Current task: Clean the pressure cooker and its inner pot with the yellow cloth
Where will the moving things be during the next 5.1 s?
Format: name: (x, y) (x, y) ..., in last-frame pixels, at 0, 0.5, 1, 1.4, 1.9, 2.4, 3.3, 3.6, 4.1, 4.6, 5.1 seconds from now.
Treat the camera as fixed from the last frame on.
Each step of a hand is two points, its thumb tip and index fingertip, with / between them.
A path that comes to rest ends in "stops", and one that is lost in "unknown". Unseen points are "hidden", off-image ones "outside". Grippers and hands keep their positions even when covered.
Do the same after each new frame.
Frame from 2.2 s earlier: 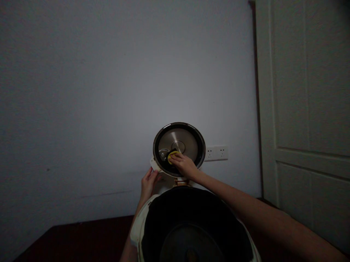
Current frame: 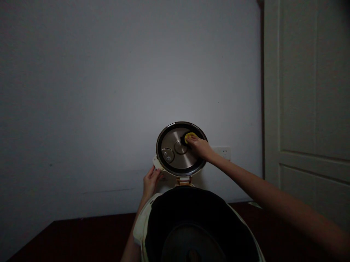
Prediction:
yellow cloth with black trim: (189, 138) (178, 149) (178, 150) (174, 134) (188, 157) (177, 174) (192, 172) (208, 156) (198, 169) (207, 135) (206, 171)
right hand: (190, 144)/(184, 140) (179, 155)/(172, 152) (180, 158)/(173, 154) (176, 139)/(169, 136) (190, 163)/(185, 161) (185, 181)/(176, 178) (201, 177)/(192, 177) (211, 159)/(207, 163) (203, 174)/(199, 174) (206, 142)/(204, 144) (207, 170)/(201, 167)

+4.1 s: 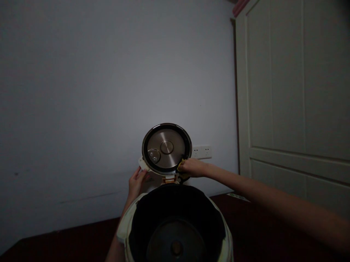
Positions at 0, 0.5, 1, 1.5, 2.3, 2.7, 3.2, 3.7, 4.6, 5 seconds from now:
yellow cloth with black trim: (182, 168) (190, 135) (189, 169) (158, 133) (146, 164) (149, 166) (150, 133) (166, 129) (164, 156) (163, 171)
right hand: (187, 172)/(183, 172) (190, 142)/(188, 144) (190, 168)/(185, 165) (162, 130)/(160, 129) (148, 161)/(146, 161) (155, 161)/(151, 160) (152, 140)/(149, 141) (170, 133)/(167, 131) unknown

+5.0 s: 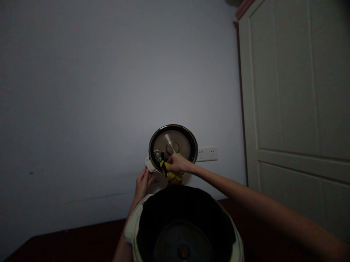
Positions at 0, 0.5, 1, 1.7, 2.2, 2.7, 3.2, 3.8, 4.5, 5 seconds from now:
yellow cloth with black trim: (169, 172) (147, 154) (152, 166) (151, 163) (168, 173) (177, 172) (186, 172) (190, 130) (189, 129) (177, 170)
left hand: (148, 169)/(149, 164) (140, 170)/(148, 165) stops
right hand: (167, 169)/(168, 168) (148, 164)/(143, 159) (155, 172)/(150, 171) (155, 171)/(148, 170) (172, 180)/(164, 180) unknown

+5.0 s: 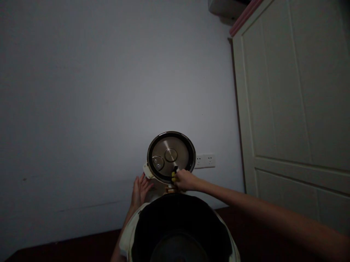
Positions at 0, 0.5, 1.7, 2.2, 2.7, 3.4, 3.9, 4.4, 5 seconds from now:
yellow cloth with black trim: (175, 178) (159, 141) (168, 180) (174, 182) (179, 177) (223, 200) (233, 191) (255, 207) outside
left hand: (138, 176)/(145, 172) (138, 177)/(145, 172) (138, 176)/(146, 172) (139, 176)/(146, 171) (138, 177)/(146, 172) (142, 177)/(147, 174) (130, 185)/(132, 178) (122, 197)/(123, 193) (117, 239)/(124, 229)
right hand: (176, 184)/(176, 183) (159, 140)/(158, 136) (168, 184)/(166, 180) (175, 183)/(172, 182) (180, 181)/(176, 177) (228, 193)/(221, 187) (238, 186)/(233, 180) (267, 203)/(256, 189) outside

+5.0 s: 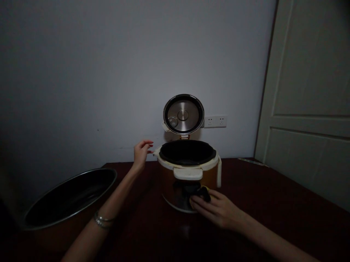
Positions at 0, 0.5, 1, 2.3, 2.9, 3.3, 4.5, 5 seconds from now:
yellow cloth with black trim: (201, 194) (163, 190) (155, 164) (190, 205) (224, 181) (227, 189) (227, 186) (239, 176)
left hand: (150, 147)/(153, 144) (150, 149)/(153, 146) (156, 150)/(154, 155) (155, 149)/(157, 154) (154, 150)/(157, 152) (155, 150)/(157, 152) (153, 151)/(156, 151) (150, 147)/(151, 148)
right hand: (203, 210)/(190, 207) (161, 207)/(161, 202) (152, 184)/(152, 178) (198, 220)/(194, 221) (225, 185)/(222, 178) (223, 181)/(224, 180) (221, 173)/(224, 173) (229, 167)/(231, 167)

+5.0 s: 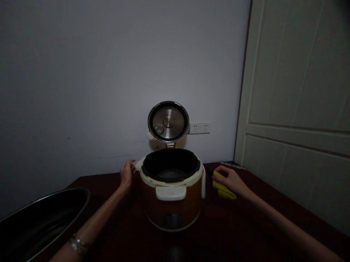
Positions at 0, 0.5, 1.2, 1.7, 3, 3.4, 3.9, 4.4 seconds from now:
yellow cloth with black trim: (222, 186) (231, 204) stops
hinged pressure cooker lid: (168, 122) (168, 122) (168, 123) (169, 122) (170, 135) (171, 151) (171, 163) (172, 164)
left hand: (132, 159)/(134, 160) (142, 129)/(144, 128) (149, 130)/(153, 133) (148, 130)/(153, 136) (145, 146)/(149, 142) (145, 151)/(150, 147) (143, 156)/(152, 148) (142, 157)/(152, 148)
right hand: (213, 177)/(214, 176) (207, 151)/(207, 151) (186, 104)/(184, 112) (186, 108)/(186, 114) (197, 136)/(192, 133) (200, 156)/(196, 140) (201, 171)/(196, 145) (202, 171)/(197, 146)

